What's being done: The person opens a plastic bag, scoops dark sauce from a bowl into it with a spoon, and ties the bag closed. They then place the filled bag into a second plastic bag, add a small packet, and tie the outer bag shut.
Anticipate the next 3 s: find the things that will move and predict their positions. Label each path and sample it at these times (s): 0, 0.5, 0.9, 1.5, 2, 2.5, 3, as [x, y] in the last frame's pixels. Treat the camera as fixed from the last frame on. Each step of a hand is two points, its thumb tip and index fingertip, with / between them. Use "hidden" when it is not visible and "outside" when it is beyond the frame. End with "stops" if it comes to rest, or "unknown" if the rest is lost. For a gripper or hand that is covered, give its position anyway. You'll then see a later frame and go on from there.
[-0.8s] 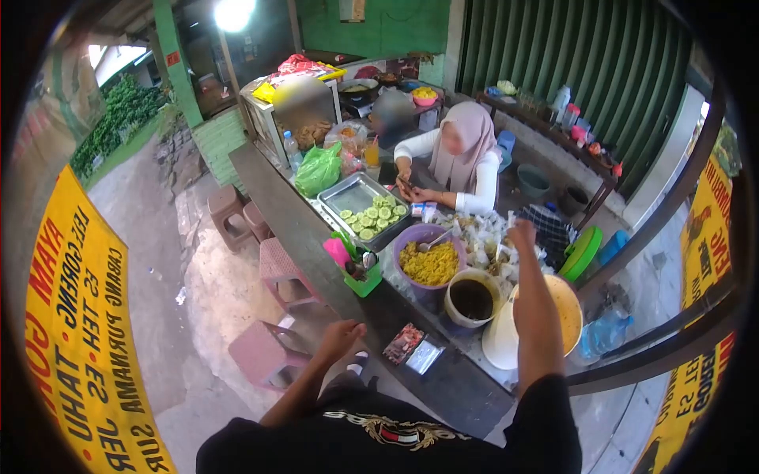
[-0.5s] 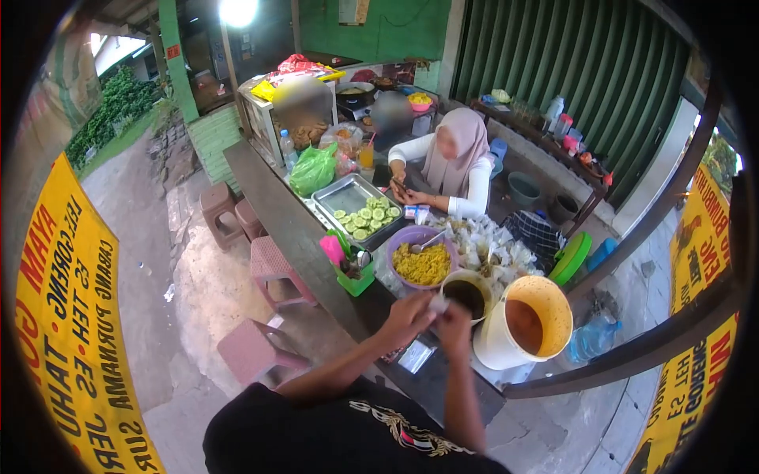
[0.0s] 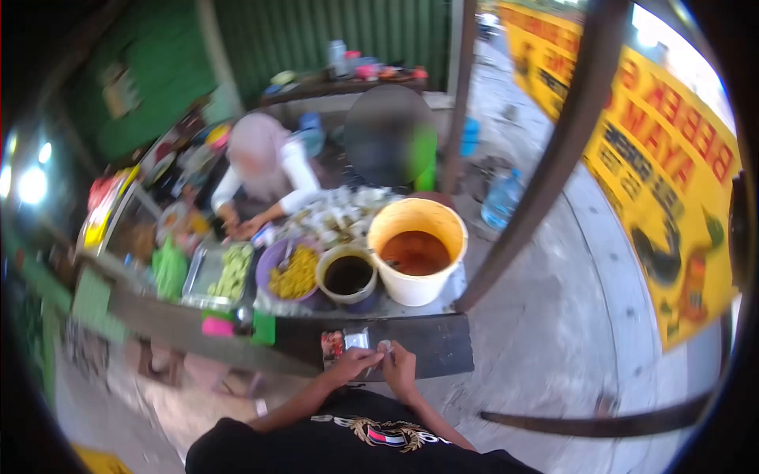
small clear plastic packet: [383, 348] [336, 324] hidden hidden hidden hidden hidden
left hand: [380, 356]/[380, 367] [326, 332]/[321, 334] [290, 179]/[297, 164] [308, 339]/[309, 350] [336, 410]/[342, 407] [326, 435]/[327, 430] [307, 444]/[306, 447]
right hand: [382, 346]/[385, 353] [349, 314]/[347, 323] [351, 359]/[347, 361] outside [402, 458]/[401, 464] [428, 456]/[432, 459] [423, 420]/[422, 420]

